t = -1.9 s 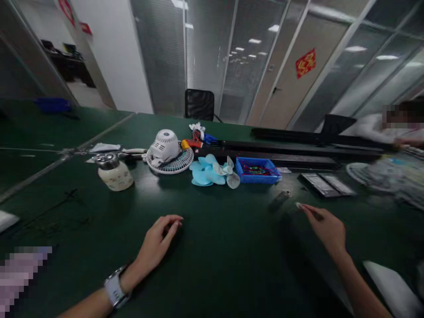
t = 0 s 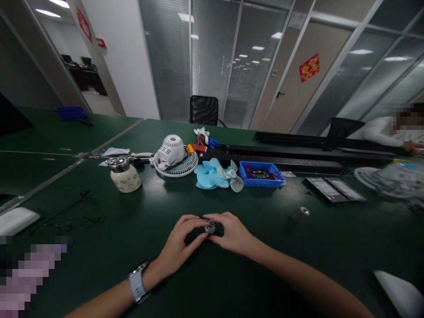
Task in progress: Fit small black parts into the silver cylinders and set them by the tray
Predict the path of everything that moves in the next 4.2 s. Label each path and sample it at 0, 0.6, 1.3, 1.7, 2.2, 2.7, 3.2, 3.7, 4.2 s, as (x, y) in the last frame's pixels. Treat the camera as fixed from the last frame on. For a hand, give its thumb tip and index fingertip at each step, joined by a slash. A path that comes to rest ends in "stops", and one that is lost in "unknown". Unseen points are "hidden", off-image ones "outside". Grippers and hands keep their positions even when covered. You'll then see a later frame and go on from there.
silver metal cylinder: (210, 228) (212, 229) (221, 225) (226, 227) (254, 204) (287, 200) stops
small black ring: (209, 223) (201, 217) (188, 230) (188, 230) (188, 230) (188, 230) (188, 230) (190, 229) (294, 194)
left hand: (203, 234)/(209, 225) (199, 219)/(200, 217) (185, 222)/(188, 218) stops
right hand: (209, 239)/(201, 218) (209, 241)/(210, 226) (218, 231)/(218, 221) (228, 221)/(219, 221) (249, 210)/(251, 201) (286, 201)/(290, 196) (245, 203)/(243, 194) (193, 230)/(192, 226) (300, 193)/(301, 193)

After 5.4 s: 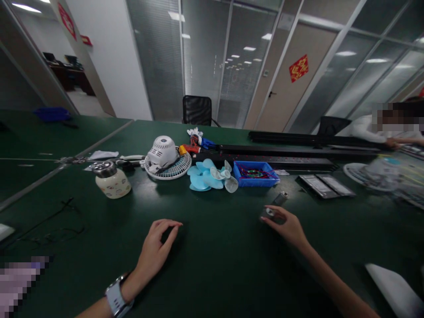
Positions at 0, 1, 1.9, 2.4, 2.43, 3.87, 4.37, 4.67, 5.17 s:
silver metal cylinder: (268, 214) (207, 240) (213, 233) (214, 232) (213, 232) (217, 231) (220, 232) (220, 229) (220, 228)
left hand: (177, 228)/(180, 225) (184, 234)/(184, 230) (182, 241)/(186, 224) (181, 238)/(187, 231) (181, 238)/(186, 232) (183, 237)/(189, 227) unknown
right hand: (264, 218)/(264, 205) (202, 253)/(199, 238) (210, 246)/(206, 232) (209, 247)/(206, 233) (209, 246)/(206, 232) (218, 225)/(210, 212) (220, 229)/(211, 215) (221, 228)/(212, 215) (220, 224)/(213, 213)

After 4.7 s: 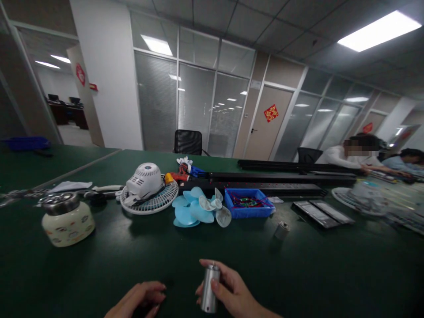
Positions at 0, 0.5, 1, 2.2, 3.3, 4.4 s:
silver metal cylinder: (211, 289) (211, 287) (210, 282) (290, 245) stops
right hand: (212, 285)/(200, 264) (211, 279)/(202, 260) (205, 300)/(207, 270) (205, 308)/(200, 280) (303, 239)/(301, 238) (271, 229)/(273, 219)

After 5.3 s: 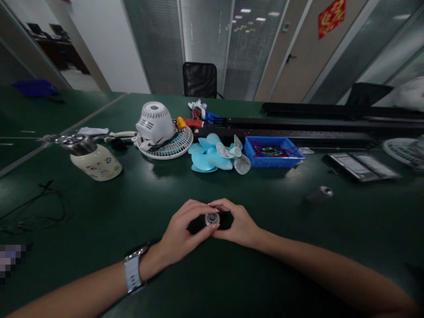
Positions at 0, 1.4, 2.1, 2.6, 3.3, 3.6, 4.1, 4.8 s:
silver metal cylinder: (212, 220) (223, 196) (228, 197) (222, 202) (225, 202) (272, 181) (286, 177) (288, 173)
small black ring: (215, 218) hidden (185, 217) (185, 217) (185, 217) (185, 217) (185, 217) (189, 215)
left hand: (214, 226)/(219, 214) (182, 216)/(189, 209) (179, 211)/(184, 208) (178, 212)/(183, 210) (178, 211)/(183, 209) (179, 211)/(183, 209) (179, 212)/(183, 209) (175, 206)/(177, 201)
right hand: (210, 235)/(208, 207) (227, 191)/(214, 191) (228, 188)/(218, 196) (223, 204)/(210, 192) (221, 212)/(227, 199) (265, 187)/(272, 181) (287, 176)/(289, 165) (195, 212)/(194, 208)

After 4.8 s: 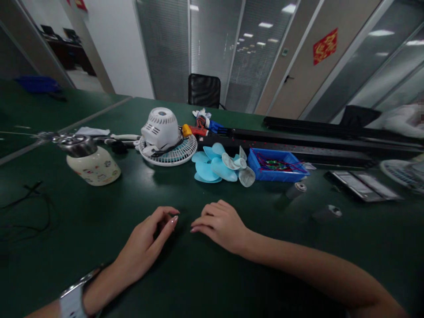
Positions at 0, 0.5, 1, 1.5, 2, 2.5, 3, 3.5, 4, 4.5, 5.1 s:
silver metal cylinder: (327, 214) (319, 215) (312, 216) (306, 217) (206, 228) (207, 229) (212, 224) (220, 213) (215, 216) (217, 217) (300, 206)
small black ring: (191, 231) (299, 184) (300, 184) hidden hidden hidden hidden hidden hidden hidden hidden
small black ring: hidden hidden hidden hidden (206, 226) (206, 221) (194, 225) (182, 229) stops
left hand: (176, 220)/(178, 214) (176, 220)/(178, 214) (176, 220)/(178, 214) (178, 222)/(180, 213) (194, 232)/(197, 219) (195, 222)/(195, 211) (181, 223)/(186, 203) (179, 216)/(186, 204) (179, 217)/(185, 203) (179, 216)/(186, 203) (177, 214)/(184, 205)
right hand: (197, 228)/(196, 223) (306, 186)/(305, 185) (308, 191)/(310, 181) (296, 220)/(297, 206) (198, 250)/(199, 223) (200, 249)/(203, 227) (212, 232)/(206, 212) (222, 204)/(210, 198) (217, 223)/(215, 198) (212, 229)/(211, 208) (295, 211)/(300, 198)

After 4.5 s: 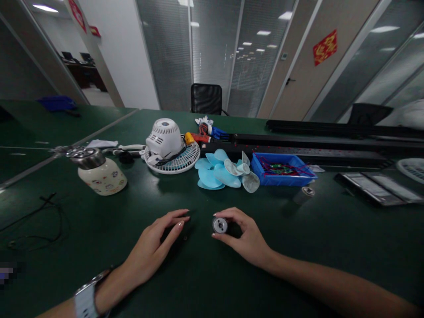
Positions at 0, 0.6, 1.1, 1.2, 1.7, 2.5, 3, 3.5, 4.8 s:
silver metal cylinder: (303, 195) (303, 195) (303, 195) (303, 195) (303, 195) (303, 195) (303, 195) (303, 195) (216, 245)
silver metal cylinder: (220, 225) (308, 212) (332, 209) stops
small black ring: (185, 238) (185, 238) (185, 238) (185, 238) (179, 236) (335, 196) (336, 198) (334, 197) hidden
left hand: (182, 224)/(189, 211) (180, 223)/(187, 213) (180, 223)/(185, 214) (180, 222)/(185, 214) (178, 222)/(182, 213) (180, 222)/(184, 216) (181, 222)/(184, 216) (181, 222)/(184, 217) (210, 250)/(217, 237)
right hand: (216, 237)/(214, 216) (303, 217)/(309, 203) (326, 216)/(367, 198) (310, 218)/(335, 200) (185, 239)/(178, 242) (341, 201)/(338, 195) (345, 201)/(339, 197) (343, 203)/(337, 197) (206, 266)/(211, 233)

